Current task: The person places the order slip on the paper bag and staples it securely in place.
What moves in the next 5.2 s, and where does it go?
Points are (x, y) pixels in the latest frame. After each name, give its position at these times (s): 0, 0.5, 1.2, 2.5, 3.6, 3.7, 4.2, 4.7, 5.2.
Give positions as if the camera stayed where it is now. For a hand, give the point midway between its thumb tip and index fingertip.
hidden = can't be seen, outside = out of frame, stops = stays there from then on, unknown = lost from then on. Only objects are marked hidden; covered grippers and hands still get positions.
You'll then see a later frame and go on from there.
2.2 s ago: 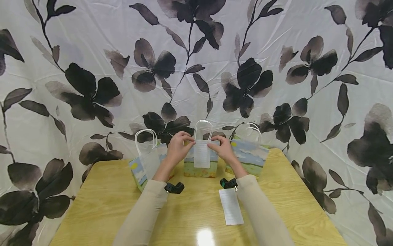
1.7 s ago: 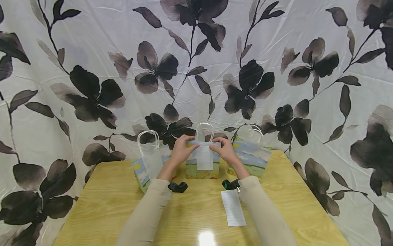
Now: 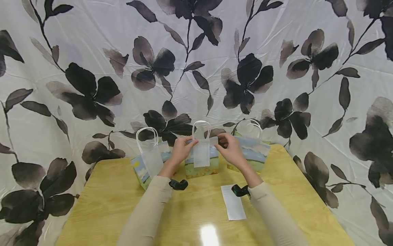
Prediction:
small white and gray stapler: hidden (264, 197) (263, 196) (247, 176) (219, 150) (218, 148) (214, 139) (207, 135) (202, 137)
right hand: (211, 141) (246, 172) (253, 195) (240, 167) (209, 146) (207, 145) (204, 136) (197, 134) (192, 136)

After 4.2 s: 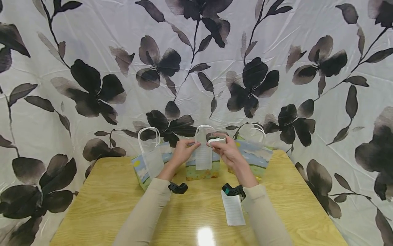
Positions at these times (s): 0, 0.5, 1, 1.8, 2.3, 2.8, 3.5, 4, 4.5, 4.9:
small white and gray stapler: (217, 142) (211, 137) (205, 139) (205, 143) stops
right hand: (207, 138) (200, 136) (195, 138) (196, 144) (196, 146) (196, 150) stops

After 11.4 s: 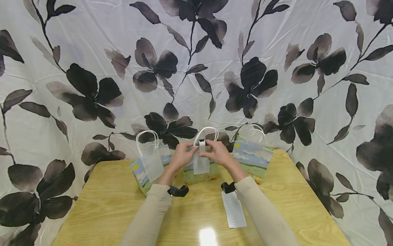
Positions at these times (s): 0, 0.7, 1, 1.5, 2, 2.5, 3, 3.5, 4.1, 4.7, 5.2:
small white and gray stapler: (202, 146) (200, 146) (201, 146) (203, 146) (206, 145) (207, 146) (208, 146) (206, 150) (205, 147) (209, 141) (222, 155)
left hand: (194, 146) (193, 147) (193, 146) (194, 146) (194, 151) (192, 152) (194, 154) (194, 153) (192, 152) (191, 153) (189, 151)
right hand: (195, 152) (194, 150) (194, 150) (195, 147) (196, 145) (198, 145) (199, 146) (197, 148) (196, 145) (200, 139) (214, 152)

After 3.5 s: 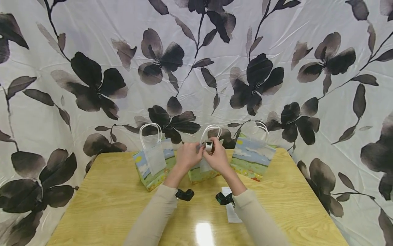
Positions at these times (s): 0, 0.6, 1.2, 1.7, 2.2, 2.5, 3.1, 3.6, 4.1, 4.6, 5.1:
landscape-print paper bag: (204, 165) (202, 165) (203, 165) (202, 159) (201, 155) stops
white order slip: (206, 162) (206, 159) (208, 157) (204, 155) (203, 151) stops
small white and gray stapler: (209, 146) (208, 142) (212, 137) (225, 151) (229, 165) (231, 174) (237, 181) (246, 184) (254, 190) (263, 198) (267, 205)
left hand: (196, 148) (195, 147) (193, 149) (192, 146) (191, 142) (192, 143) (187, 137) (182, 164) (184, 184) (191, 192) (201, 195)
right hand: (200, 144) (199, 141) (204, 135) (217, 148) (222, 159) (224, 167) (230, 173) (238, 181) (245, 188) (255, 195) (258, 202)

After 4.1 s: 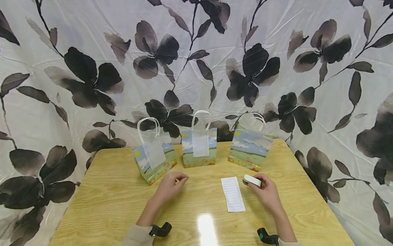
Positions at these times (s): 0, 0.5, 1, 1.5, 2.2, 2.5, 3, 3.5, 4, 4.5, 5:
small white and gray stapler: (252, 181) (261, 188) (265, 195) (266, 198) stops
white order slip: (233, 194) (233, 194) (233, 194) (233, 194) (233, 194) (234, 194) (234, 194) (232, 193) (229, 184) (230, 178) (239, 164)
landscape-print paper bag: (250, 150) (250, 150) (250, 150) (250, 150) (250, 150) (250, 150) (250, 150) (250, 150) (251, 150) (250, 156) (246, 161)
left hand: (183, 177) (191, 184) (200, 187) (208, 186) (215, 178) (219, 176) (219, 178) (218, 178) (216, 167) (219, 161) (225, 157)
right hand: (243, 180) (253, 186) (256, 193) (258, 196) (257, 196) (259, 192) (263, 177) (263, 155) (261, 149) (260, 157) (257, 159)

